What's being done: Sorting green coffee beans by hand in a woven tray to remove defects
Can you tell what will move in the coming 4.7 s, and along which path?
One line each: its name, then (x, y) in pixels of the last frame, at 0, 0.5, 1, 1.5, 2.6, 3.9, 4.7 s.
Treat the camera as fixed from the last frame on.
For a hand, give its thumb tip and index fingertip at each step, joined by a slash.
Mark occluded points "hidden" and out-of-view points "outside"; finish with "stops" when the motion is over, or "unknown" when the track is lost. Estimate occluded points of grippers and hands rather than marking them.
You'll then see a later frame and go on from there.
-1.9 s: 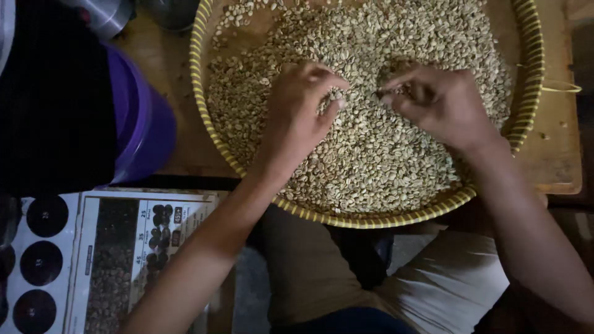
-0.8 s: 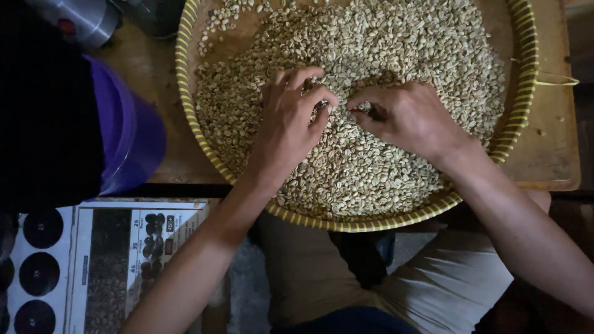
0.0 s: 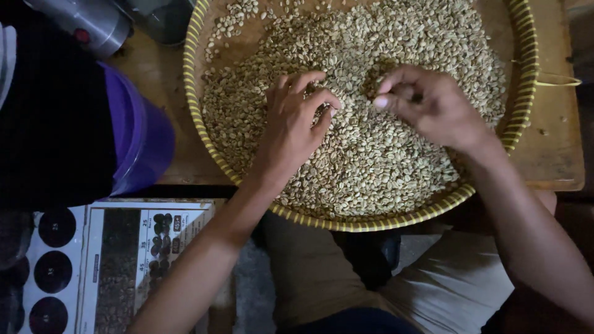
left hand: (327, 111)/(333, 105) (332, 109)/(335, 103) (359, 147)/(365, 118) (320, 94)/(325, 87) (336, 108)/(329, 96) (335, 109)/(333, 100) (361, 156)/(383, 135)
right hand: (381, 103)/(380, 94) (418, 92)/(408, 90) (404, 109)/(399, 96) (340, 140)/(348, 130) (394, 169)/(382, 155) (408, 128)/(402, 124) (480, 78)/(490, 111)

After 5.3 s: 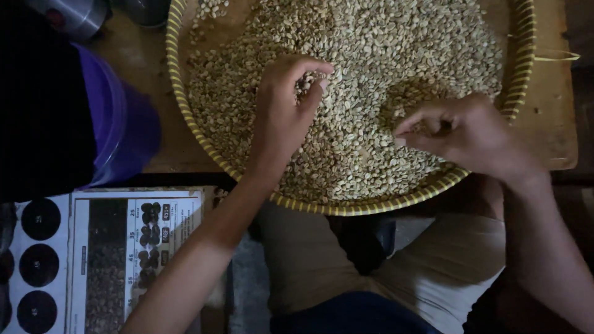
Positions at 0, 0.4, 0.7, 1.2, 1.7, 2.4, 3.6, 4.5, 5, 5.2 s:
dark defective coffee beans: hidden (388, 143) (378, 141) hidden hidden hidden (395, 48) (362, 79) (363, 104) (360, 106)
left hand: (323, 78)/(326, 71) (326, 85)/(327, 74) (321, 85)/(324, 76) (317, 78)/(318, 70) (315, 73)/(318, 69) (326, 92)/(328, 76) (315, 93)/(321, 77) (310, 80)/(313, 65) (314, 84)/(314, 68) (315, 84)/(315, 67)
right hand: (401, 146)/(397, 137) (370, 153)/(364, 144) (360, 150)/(360, 143) (379, 117)/(396, 142) (398, 74)/(406, 69) (366, 61)/(349, 55) (370, 63)/(371, 47) (337, 100)/(339, 84) (340, 133)/(331, 123) (338, 135)/(329, 127)

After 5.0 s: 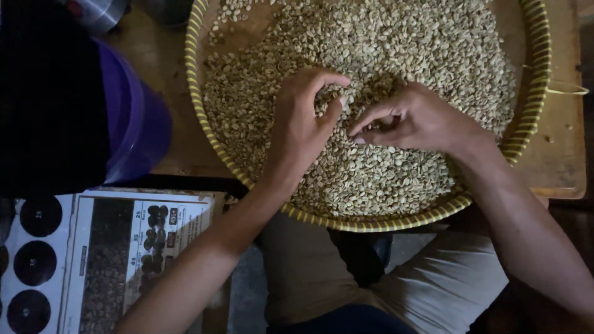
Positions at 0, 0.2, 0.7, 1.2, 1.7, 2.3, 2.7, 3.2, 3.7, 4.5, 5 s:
dark defective coffee beans: (388, 122) (385, 124) (393, 114) (400, 104) (408, 93) (406, 98) (399, 100) (418, 94) (418, 105) hidden hidden
left hand: (341, 98)/(342, 82) (341, 98)/(343, 82) (342, 99)/(344, 83) (338, 100)/(347, 88) (335, 101)/(333, 85) (322, 100)/(334, 86) (323, 92)/(338, 82) (375, 143)/(366, 119) (354, 121)/(360, 110) (344, 111)/(362, 100) (343, 119)/(366, 112)
right hand: (362, 148)/(353, 138) (360, 150)/(351, 141) (370, 127)/(366, 129) (405, 66)/(420, 98) (373, 107)/(368, 102) (392, 112)/(373, 109) (378, 123)/(374, 110) (395, 118)/(390, 104) (399, 115)/(400, 111) (444, 102)/(437, 90) (427, 121)/(412, 98)

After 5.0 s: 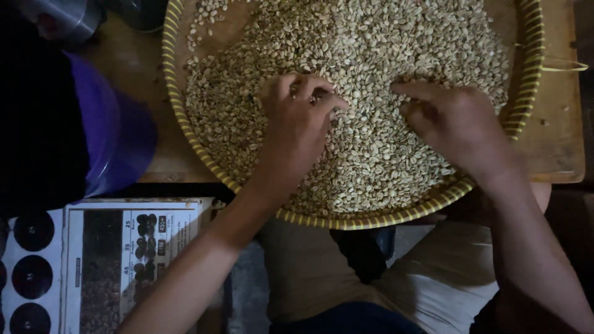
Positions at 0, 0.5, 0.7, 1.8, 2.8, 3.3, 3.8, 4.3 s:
left hand: (323, 116)/(345, 107) (356, 144)/(353, 119) (318, 110)/(339, 102) (352, 133)/(357, 120) (331, 115)/(340, 103) (353, 137)/(359, 127) (359, 138)/(363, 134) (366, 146)/(366, 138)
right hand: (409, 113)/(392, 90) (375, 139)/(370, 116) (403, 111)/(402, 97) (414, 120)/(408, 129) (375, 137)/(368, 127) (412, 105)/(410, 111) (414, 95)/(429, 131) (412, 102)/(421, 129)

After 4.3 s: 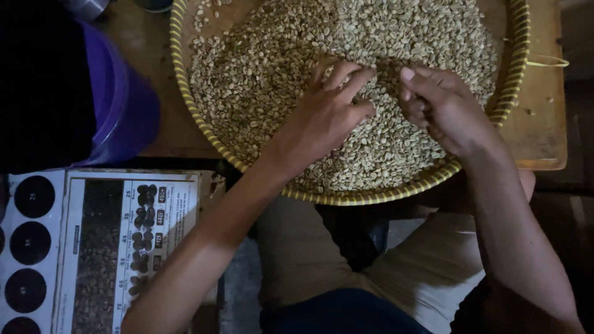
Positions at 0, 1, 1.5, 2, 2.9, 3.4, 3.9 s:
left hand: (360, 122)/(360, 113) (352, 75)/(336, 68) (368, 112)/(355, 88) (329, 60)/(325, 57) (300, 57)/(300, 46) (321, 84)/(317, 63) (313, 72)/(312, 62)
right hand: (403, 74)/(411, 100) (355, 68)/(358, 88) (417, 44)/(429, 64) (418, 37)/(440, 44) (371, 58)/(372, 41) (373, 70)/(357, 66) (334, 121)/(334, 95)

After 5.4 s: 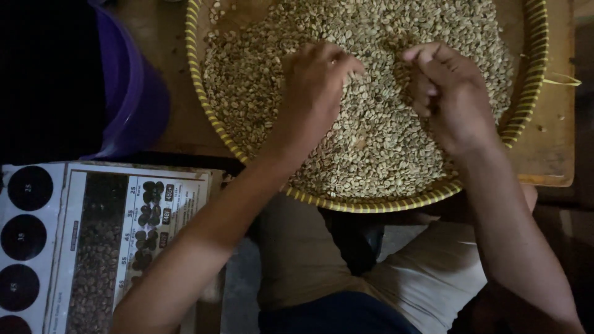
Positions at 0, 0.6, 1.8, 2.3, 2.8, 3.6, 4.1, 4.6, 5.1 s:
dark defective coffee beans: hidden (419, 90) hidden (408, 103) (409, 111) hidden hidden hidden hidden
left hand: (340, 78)/(357, 71) (332, 71)/(344, 60) (331, 73)/(350, 61) (345, 80)/(351, 61) (350, 82)/(353, 68) (349, 132)/(351, 119) (360, 122)/(354, 119) (375, 111)/(363, 101) (364, 117)/(365, 115)
right hand: (425, 54)/(408, 60) (389, 92)/(384, 88) (390, 90)/(374, 75) (385, 115)/(375, 106) (384, 119)/(376, 111) (431, 80)/(429, 116) (398, 88)/(396, 111) (374, 117)/(379, 112) (430, 74)/(430, 109)

